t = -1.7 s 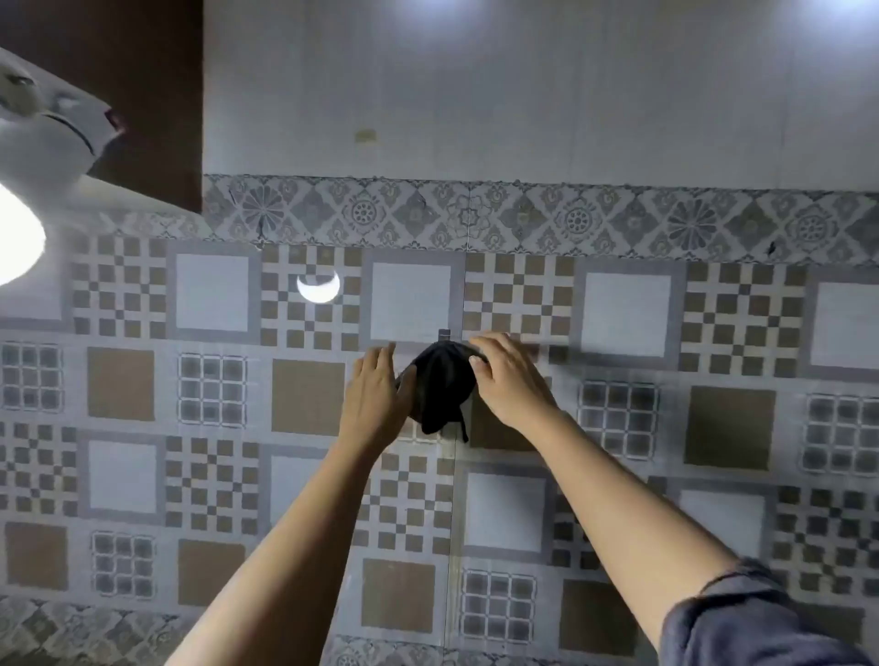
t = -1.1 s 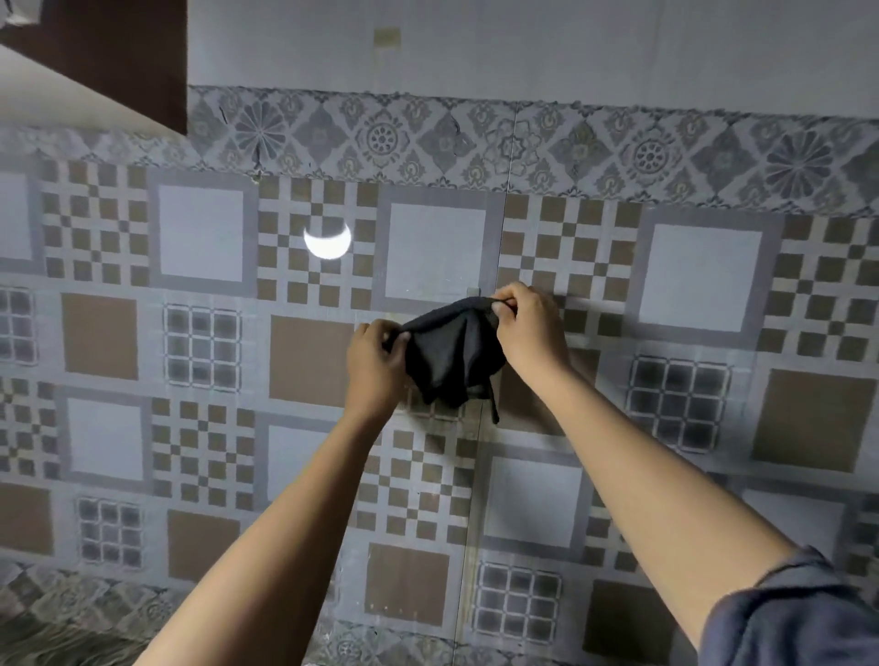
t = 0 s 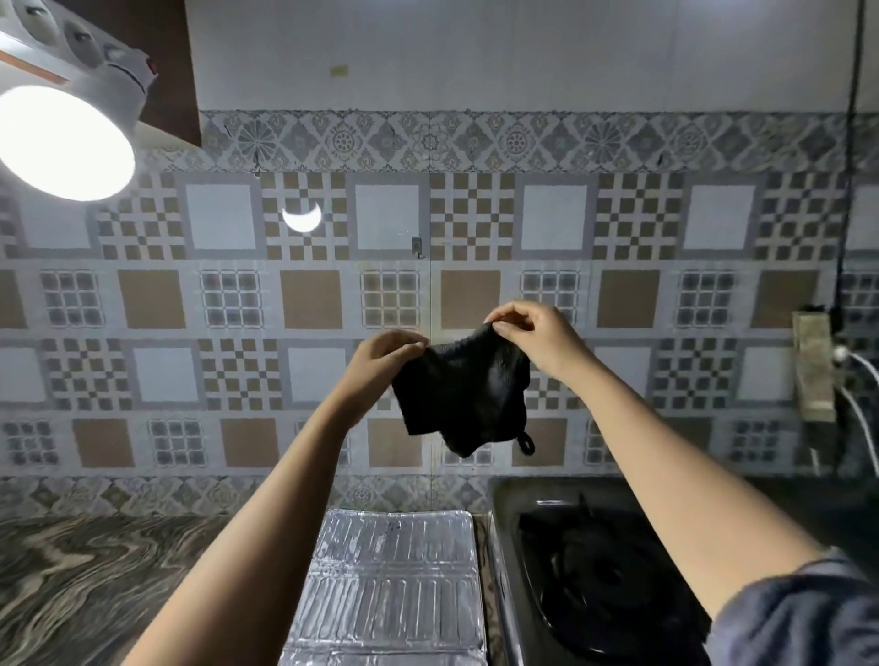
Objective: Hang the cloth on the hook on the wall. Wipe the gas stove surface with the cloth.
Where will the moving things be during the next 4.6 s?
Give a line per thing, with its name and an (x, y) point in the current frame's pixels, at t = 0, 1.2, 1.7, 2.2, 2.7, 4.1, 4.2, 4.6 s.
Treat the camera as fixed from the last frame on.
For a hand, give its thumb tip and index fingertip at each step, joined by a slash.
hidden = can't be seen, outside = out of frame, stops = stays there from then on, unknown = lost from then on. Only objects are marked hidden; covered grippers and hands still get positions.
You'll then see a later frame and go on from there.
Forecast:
dark gray cloth: (464, 391) (487, 397) (503, 434) (617, 421) (645, 452) (548, 454) (549, 446) (504, 506)
left hand: (421, 343)/(430, 340) (462, 373)/(481, 343) (485, 403)/(486, 374) (589, 385)/(587, 357) (639, 420)/(627, 399) (498, 471)/(493, 464) (498, 495)/(492, 491) (507, 572)/(497, 563)
right hand: (492, 323)/(482, 325) (495, 379)/(493, 345) (505, 403)/(494, 383) (623, 390)/(604, 379) (651, 403)/(645, 400) (552, 416)/(549, 423) (552, 409)/(550, 416) (499, 511)/(483, 499)

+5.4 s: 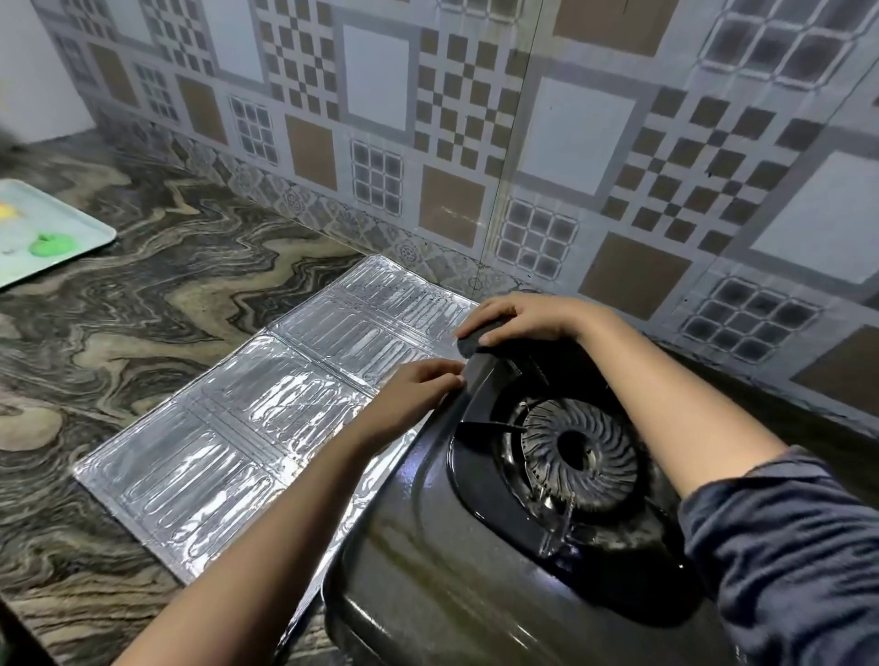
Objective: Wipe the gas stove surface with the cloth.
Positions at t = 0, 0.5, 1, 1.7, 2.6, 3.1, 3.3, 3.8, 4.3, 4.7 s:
dark gray cloth: (494, 338) (511, 312) (536, 293) (537, 296) (665, 350) (756, 388) (787, 402) outside outside outside
left hand: (461, 379)/(480, 371) (475, 362)/(489, 353) (489, 343)/(502, 331) (509, 320)/(519, 302) (586, 317)/(585, 301) (646, 340)/(643, 344) (675, 353)/(671, 355) (784, 402)/(775, 396) outside/(867, 434) outside
right hand: (480, 344)/(457, 335) (502, 310)/(484, 296) (532, 282)/(535, 274) (525, 288)/(528, 274) (653, 340)/(651, 326) (746, 374)/(741, 363) (779, 387)/(769, 375) (874, 425)/(864, 412) outside outside

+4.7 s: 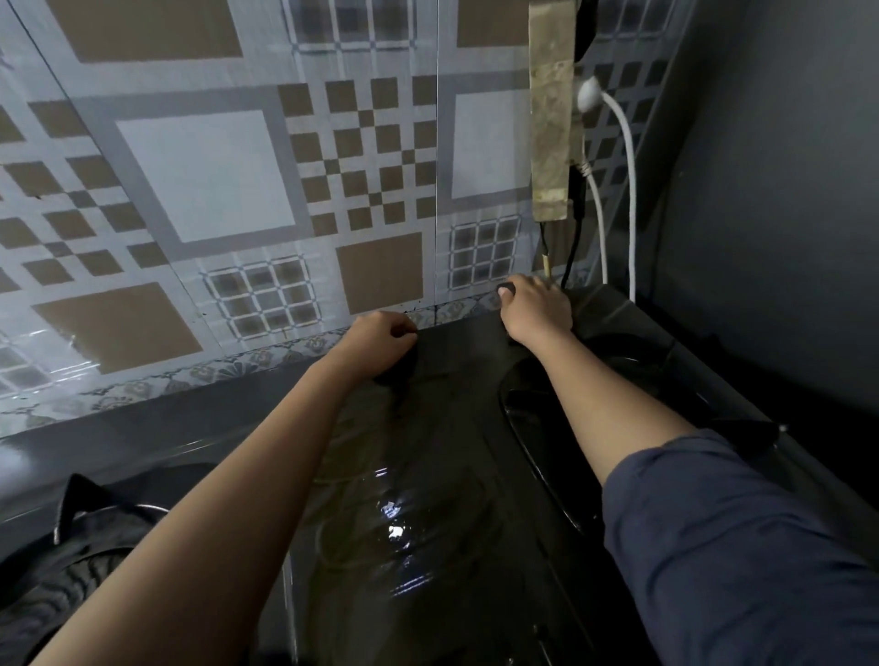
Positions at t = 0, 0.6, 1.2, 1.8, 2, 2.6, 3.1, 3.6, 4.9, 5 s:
dark gray cloth: (511, 291) (529, 298) (481, 315) (447, 356) (433, 367) (263, 427) (300, 447) (432, 370) (374, 460) (416, 434)
left hand: (415, 333)/(417, 329) (392, 346)/(398, 329) (329, 370)/(330, 344) (252, 396)/(249, 366) (238, 398)/(230, 372) (218, 404)/(217, 373) (213, 408)/(224, 387) (244, 403)/(258, 369) (243, 413)/(258, 382) (243, 417)/(259, 383)
right hand: (506, 285)/(514, 281) (525, 294)/(557, 276) (467, 320)/(491, 296) (414, 359)/(450, 327) (394, 374)/(430, 338) (261, 441)/(255, 395) (313, 449)/(287, 428) (428, 375)/(438, 348) (376, 472)/(356, 432) (416, 445)/(411, 404)

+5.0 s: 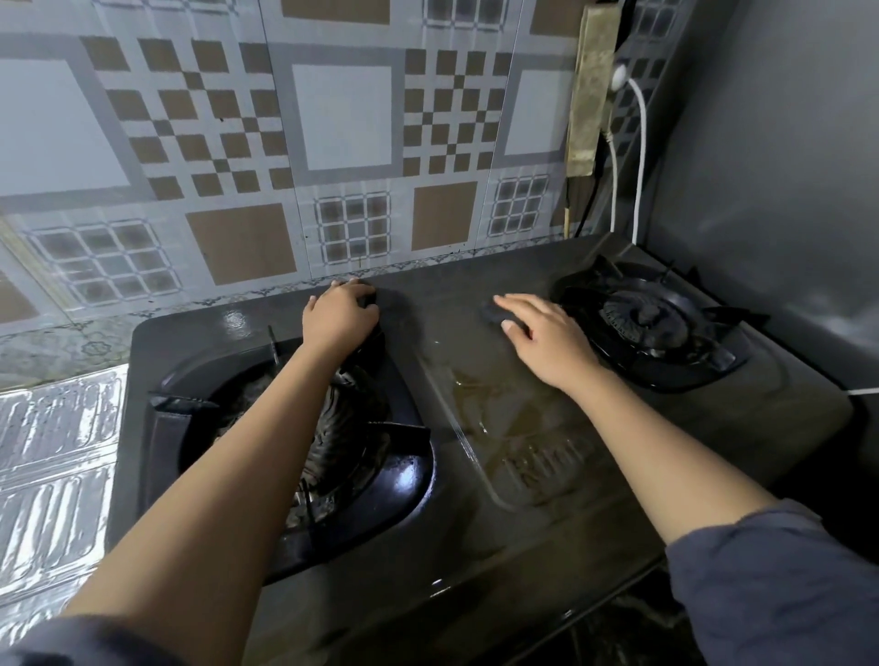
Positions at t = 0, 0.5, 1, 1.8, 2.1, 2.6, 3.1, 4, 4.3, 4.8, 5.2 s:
dark gray cloth: (503, 314) (465, 331) (469, 370) (533, 319) (549, 345) (479, 419) (573, 383) (516, 487) (547, 480) (604, 420) (648, 415)
left hand: (370, 303)/(372, 284) (369, 310)/(371, 288) (375, 313)/(374, 306) (450, 323)/(442, 298) (449, 337)/(443, 306) (448, 344)/(444, 312) (463, 359)/(455, 327) (463, 372)/(456, 345) (461, 372)/(455, 365) (507, 375)/(497, 358) (539, 367)/(530, 353)
right hand: (506, 319)/(496, 295) (451, 327)/(443, 303) (480, 376)/(454, 357) (530, 320)/(526, 300) (537, 342)/(540, 319) (482, 420)/(464, 387) (579, 390)/(565, 360) (511, 504)/(482, 465) (548, 487)/(524, 447) (609, 430)/(595, 389) (656, 425)/(639, 388)

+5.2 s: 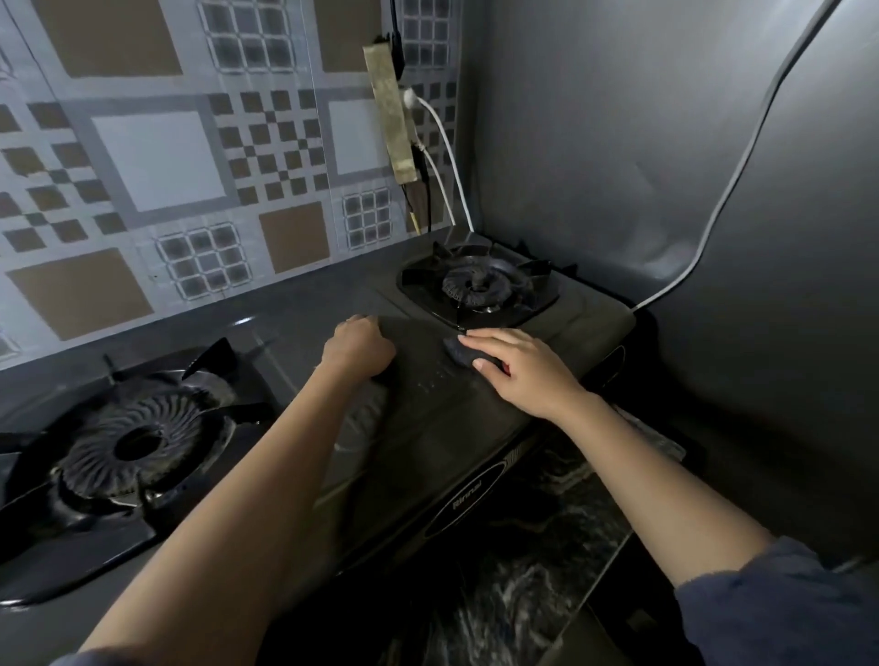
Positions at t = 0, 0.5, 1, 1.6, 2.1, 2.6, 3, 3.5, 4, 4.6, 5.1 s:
dark gray cloth: (470, 353) (398, 338) (372, 303) (461, 349) (545, 322) (577, 295) (600, 300) (566, 341) (488, 379) (425, 414) (383, 446)
left hand: (381, 339)/(378, 331) (343, 338)/(334, 320) (340, 340)/(329, 320) (377, 346)/(367, 327) (420, 337)/(406, 338) (448, 334)/(435, 333) (452, 343)/(430, 323) (380, 383)/(360, 356) (353, 426)/(333, 402) (394, 529)/(302, 448) (354, 596)/(251, 492)
right hand: (475, 358)/(460, 334) (406, 339)/(389, 319) (374, 301)/(370, 289) (471, 355)/(454, 332) (551, 327)/(538, 312) (579, 296)/(570, 284) (603, 299)/(605, 287) (561, 340)/(565, 323) (481, 385)/(482, 365) (411, 426)/(410, 386) (378, 458)/(358, 418)

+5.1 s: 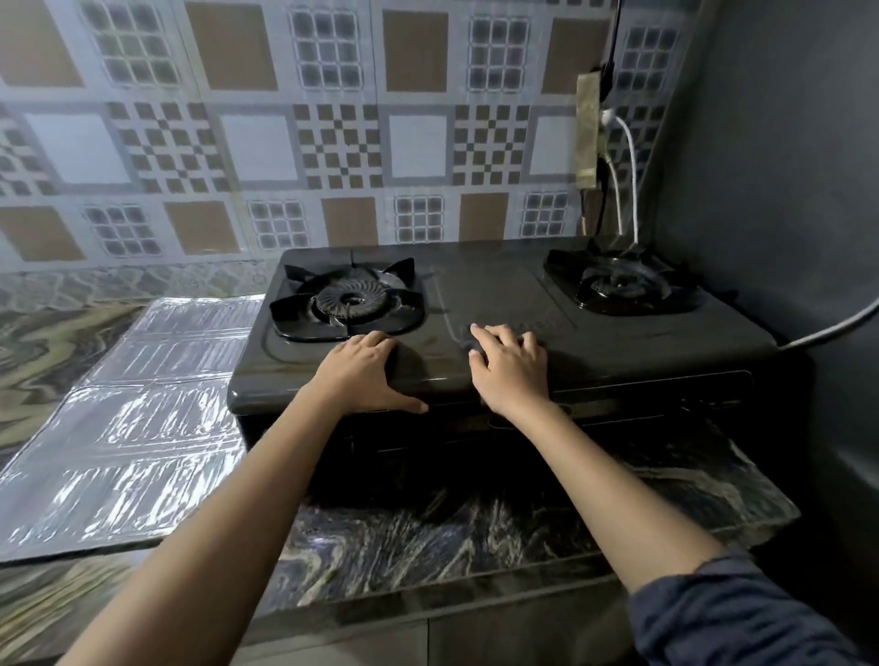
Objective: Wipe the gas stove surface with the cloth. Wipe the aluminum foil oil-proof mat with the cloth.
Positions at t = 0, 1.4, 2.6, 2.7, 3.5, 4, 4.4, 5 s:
dark gray cloth: (481, 345) (261, 356) (310, 387) (323, 386) (492, 358) (550, 349) (541, 328) (227, 265)
left hand: (429, 410)/(396, 335) (272, 425)/(233, 397) (271, 433)/(243, 399) (271, 433)/(243, 399) (273, 432)/(234, 402) (272, 433)/(236, 403) (260, 443)/(236, 406) (122, 390)/(117, 371)
right hand: (474, 347)/(472, 322) (259, 365)/(242, 342) (316, 411)/(283, 382) (325, 408)/(300, 376) (485, 365)/(492, 345) (543, 352)/(548, 337) (540, 327)/(546, 305) (225, 260)/(227, 241)

